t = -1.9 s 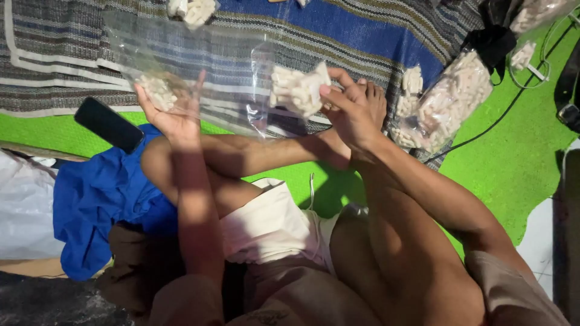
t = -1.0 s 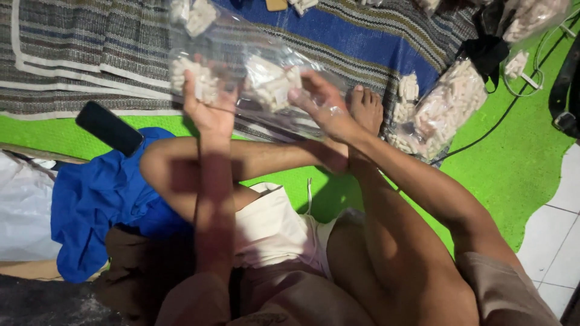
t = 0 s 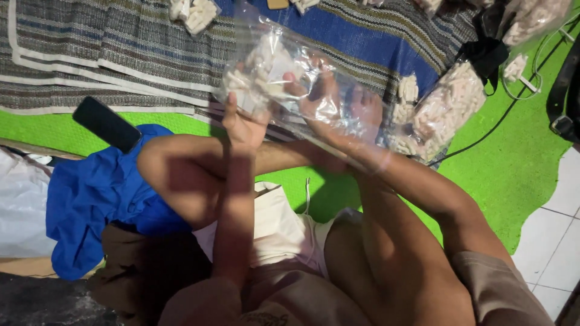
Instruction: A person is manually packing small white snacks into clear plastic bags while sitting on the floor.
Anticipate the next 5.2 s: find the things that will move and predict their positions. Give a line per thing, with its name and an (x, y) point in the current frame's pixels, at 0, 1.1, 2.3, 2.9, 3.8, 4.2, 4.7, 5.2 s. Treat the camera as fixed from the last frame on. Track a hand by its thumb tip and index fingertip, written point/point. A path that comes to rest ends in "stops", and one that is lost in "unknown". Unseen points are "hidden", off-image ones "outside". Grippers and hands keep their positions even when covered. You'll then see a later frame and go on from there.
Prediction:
large clear plastic bag: (299, 91) (299, 97) (302, 98) (300, 97) (307, 99) (317, 104) (328, 117) (327, 122)
small packet of white snacks: (274, 62) (280, 83) (276, 74) (273, 69) (265, 71) (275, 83) (271, 105) (271, 115)
left hand: (226, 87)/(248, 70) (226, 89)/(236, 76) (249, 97)/(258, 81) (274, 112)/(257, 82) (277, 115)/(259, 76) (229, 109)/(270, 97) (285, 116)/(287, 88) (287, 121)/(282, 91)
right hand: (299, 92)/(292, 68) (284, 104)/(285, 66) (283, 84)/(286, 53) (276, 81)/(283, 54) (281, 98)/(276, 57) (285, 98)/(273, 69) (292, 122)/(272, 103) (296, 127)/(276, 115)

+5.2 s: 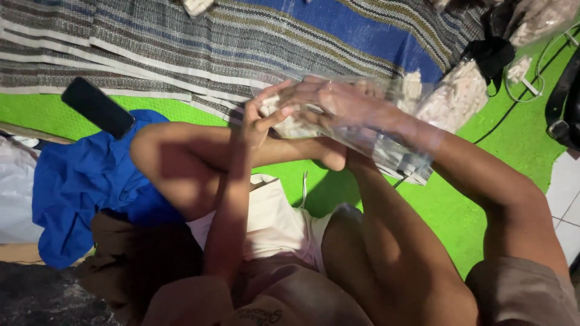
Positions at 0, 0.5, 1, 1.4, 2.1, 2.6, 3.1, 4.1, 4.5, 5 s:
large clear plastic bag: (335, 116) (323, 105) (264, 74) (151, 55) (65, 58) (90, 31) (228, 57) (315, 104) (326, 109) (336, 113)
small packet of white snacks: (198, 5) (198, 5) (198, 5) (198, 5) outside (210, 2) outside (384, 100) (359, 108) (362, 108)
left hand: (293, 113)/(289, 81) (273, 101)/(269, 81) (223, 81)/(222, 69) (113, 91)/(111, 72) (93, 112)/(96, 84) (101, 90)/(97, 57) (179, 92)/(147, 51) (261, 100)/(262, 78) (271, 121)/(256, 54) (276, 126)/(268, 67)
right hand: (303, 119)/(282, 106) (307, 112)/(279, 85) (345, 62)/(324, 10) (317, 5)/outside outside (206, 22)/outside outside (330, 110)/(331, 70) (314, 118)/(311, 79) (312, 110)/(318, 83)

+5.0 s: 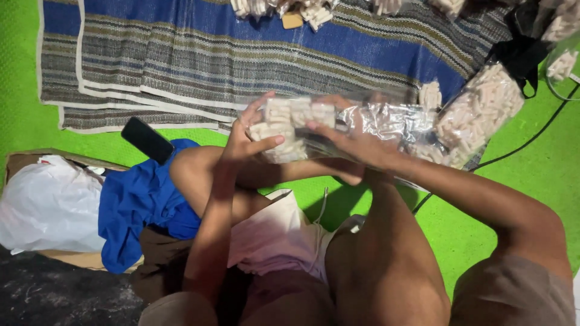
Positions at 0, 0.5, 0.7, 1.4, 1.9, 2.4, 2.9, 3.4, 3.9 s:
large clear plastic bag: (335, 129) (342, 132) (341, 134) (336, 142) (345, 139) (342, 141) (288, 99) (305, 71) (309, 89)
small packet of white snacks: (297, 114) (295, 117) (291, 119) (283, 122) (283, 120) (281, 125) (238, 108) (265, 91) hidden
left hand: (282, 145)/(272, 95) (287, 137)/(280, 97) (291, 141)/(282, 99) (291, 137)/(281, 104) (305, 137)/(297, 103) (306, 140)/(297, 111) (246, 110)/(248, 95) (250, 104)/(268, 79) (300, 107)/(294, 101)
right hand: (308, 127)/(312, 103) (311, 132)/(308, 107) (317, 154)/(307, 137) (310, 138)/(293, 118) (299, 136)/(297, 118) (306, 136)/(304, 123) (382, 87)/(362, 73) (303, 97)/(311, 77) (318, 108)/(316, 86)

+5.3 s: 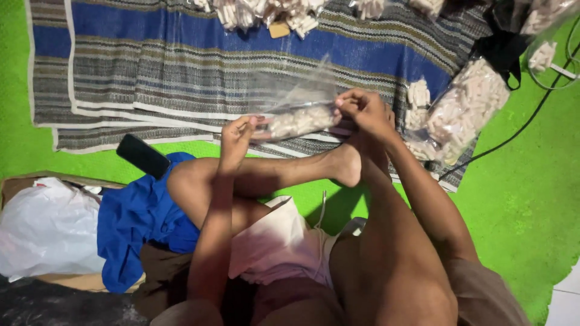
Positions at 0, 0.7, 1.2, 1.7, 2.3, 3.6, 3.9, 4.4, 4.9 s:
large clear plastic bag: (295, 104) (295, 105) (298, 81) (306, 87) (330, 96) (336, 120) (331, 105) (331, 98) (329, 103)
small packet of white snacks: (418, 93) (418, 93) (418, 93) (418, 93) (418, 93) (418, 93) (418, 93) (413, 95) (405, 102)
left hand: (256, 117)/(262, 120) (256, 116)/(266, 118) (263, 94)/(254, 70) (312, 66)/(332, 58) (343, 121)/(339, 116) (295, 154)/(305, 146) (301, 145)/(290, 125) (299, 136)/(300, 129) (307, 138)/(302, 123)
right hand: (337, 104)/(336, 99) (326, 104)/(326, 107) (341, 95)/(340, 84) (354, 106)/(336, 94) (365, 130)/(367, 125) (373, 117)/(379, 119) (392, 104)/(399, 75) (420, 107)/(431, 91) (416, 117)/(418, 97)

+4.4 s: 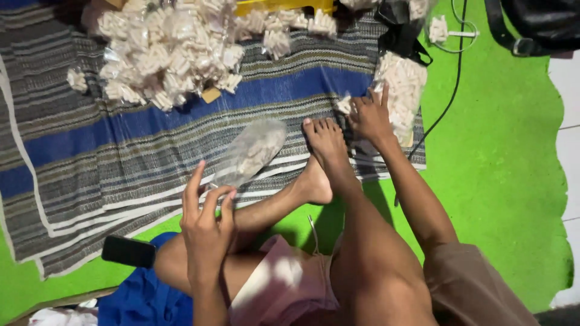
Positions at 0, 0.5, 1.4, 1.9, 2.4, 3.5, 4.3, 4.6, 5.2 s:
large clear plastic bag: (249, 152) (249, 158) (248, 155) (249, 158) (231, 171) (287, 180) (289, 182) (291, 179) (284, 182)
small packet of white snacks: (345, 105) (343, 113) (362, 109) (254, 135) hidden (302, 192) (292, 195) (293, 192) (293, 184)
left hand: (233, 196)/(232, 190) (242, 195)/(231, 184) (230, 186)/(230, 184) (248, 183)/(249, 174) (230, 190)/(230, 185) (272, 188)/(280, 186) (265, 186)/(283, 179) (272, 185)/(286, 178) (265, 189)/(275, 178)
right hand: (351, 116)/(354, 100) (353, 125)/(347, 108) (367, 119)/(360, 103) (281, 140)/(251, 127) (243, 157)/(236, 153) (302, 211)/(283, 190) (294, 213)/(276, 191) (284, 212)/(274, 190) (285, 197)/(276, 174)

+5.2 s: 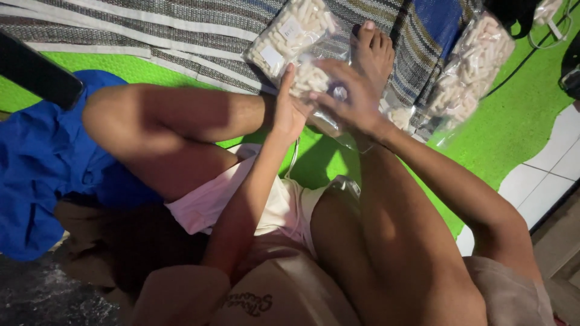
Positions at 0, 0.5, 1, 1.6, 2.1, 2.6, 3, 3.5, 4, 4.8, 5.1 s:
large clear plastic bag: (317, 74) (314, 75) (312, 73) (315, 67) (293, 43) (198, 16) (197, 28) (199, 17) (193, 16) (188, 17) (201, 17)
small packet of white snacks: (310, 81) (309, 85) (302, 88) (305, 89) (271, 70) (174, 32) (171, 43) (171, 36) stops
small packet of white snacks: hidden hidden hidden hidden hidden hidden hidden outside outside (332, 15) (332, 15)
small packet of white snacks: hidden hidden hidden hidden hidden hidden hidden outside outside outside (334, 86)
left hand: (290, 71)/(301, 63) (303, 72)/(300, 68) (292, 66)/(298, 72) (299, 65)/(304, 73) (267, 40)/(270, 45) (163, 21)/(162, 8) (160, 27)/(163, 18) (161, 20)/(163, 14) (157, 18)/(162, 9) (153, 17)/(160, 10) (156, 15)/(166, 3)
right hand: (316, 94)/(318, 61) (311, 93)/(309, 66) (293, 100)/(293, 73) (299, 101)/(296, 68) (288, 100)/(281, 52) (335, 119)/(317, 105) outside outside (316, 15)/outside outside (343, 101)/(333, 75)

